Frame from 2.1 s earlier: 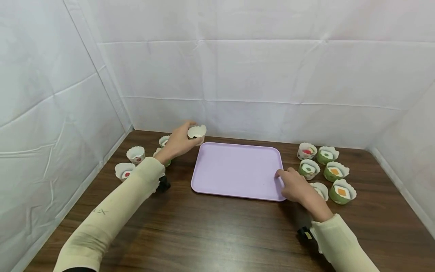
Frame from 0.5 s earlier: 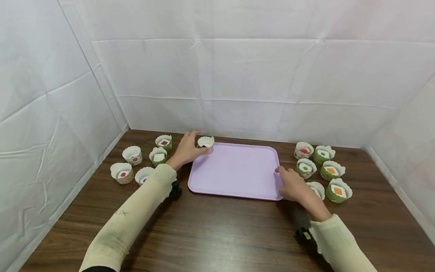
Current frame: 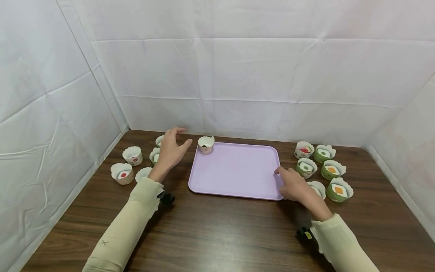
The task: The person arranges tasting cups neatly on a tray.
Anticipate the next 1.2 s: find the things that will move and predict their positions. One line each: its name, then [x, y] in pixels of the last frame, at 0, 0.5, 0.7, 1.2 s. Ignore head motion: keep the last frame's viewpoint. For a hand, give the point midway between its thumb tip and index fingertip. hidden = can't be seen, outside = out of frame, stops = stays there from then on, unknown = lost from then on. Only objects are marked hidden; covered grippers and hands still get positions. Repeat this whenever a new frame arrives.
left hand: [191, 135] [172, 131] [168, 133] [167, 137]

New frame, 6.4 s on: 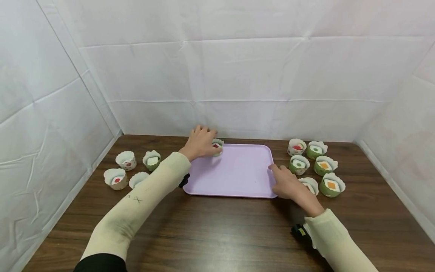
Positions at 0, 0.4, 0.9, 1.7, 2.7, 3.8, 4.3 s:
white floral paper cup with pink sample: [126, 160] [126, 160] [126, 160] [126, 160] [127, 161] [124, 155] [131, 146]
left hand: [221, 141] [213, 139] [171, 141] [133, 137] [131, 157] [127, 150] [136, 143]

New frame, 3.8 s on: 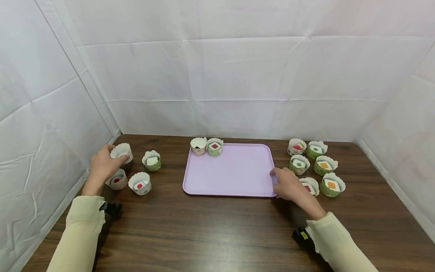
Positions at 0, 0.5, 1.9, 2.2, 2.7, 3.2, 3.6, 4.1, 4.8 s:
white floral paper cup with pink sample: [122, 154] [129, 145] [157, 145] [167, 145] [187, 144] [208, 141] [221, 137] [228, 137] [233, 140]
left hand: [126, 150] [134, 142] [162, 143] [170, 142] [191, 142] [211, 139] [224, 135] [230, 134] [235, 138]

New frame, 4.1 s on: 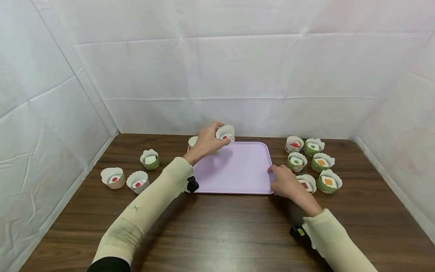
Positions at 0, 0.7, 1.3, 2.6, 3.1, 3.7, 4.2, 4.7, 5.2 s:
white floral paper cup with pink sample: [226, 135] [230, 138] [230, 144] stops
left hand: [228, 132] [232, 136] [232, 140] [234, 140] [226, 144] [184, 154] [158, 150] [158, 153] [156, 155]

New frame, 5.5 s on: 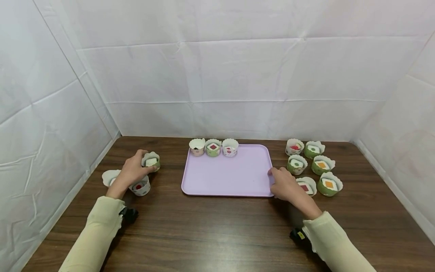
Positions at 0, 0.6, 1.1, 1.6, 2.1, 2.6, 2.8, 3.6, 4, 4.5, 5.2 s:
green paper cup with pale square sample: [151, 162] [151, 160] [151, 155] [154, 151] [159, 153] [167, 156] [172, 157] [207, 156] [223, 158] [240, 154] [249, 143]
left hand: [156, 158] [157, 155] [157, 150] [159, 147] [164, 149] [173, 153] [178, 153] [212, 154] [227, 155] [243, 151] [251, 142]

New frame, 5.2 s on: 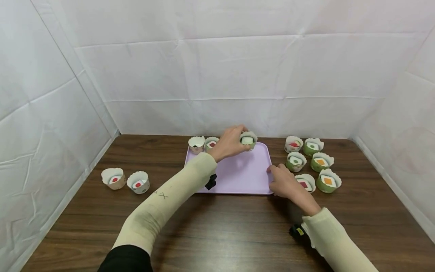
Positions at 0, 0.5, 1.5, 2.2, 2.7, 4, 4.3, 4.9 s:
left hand: [250, 140] [248, 141] [246, 146] [248, 145] [247, 139] [163, 149] [141, 150] [127, 158]

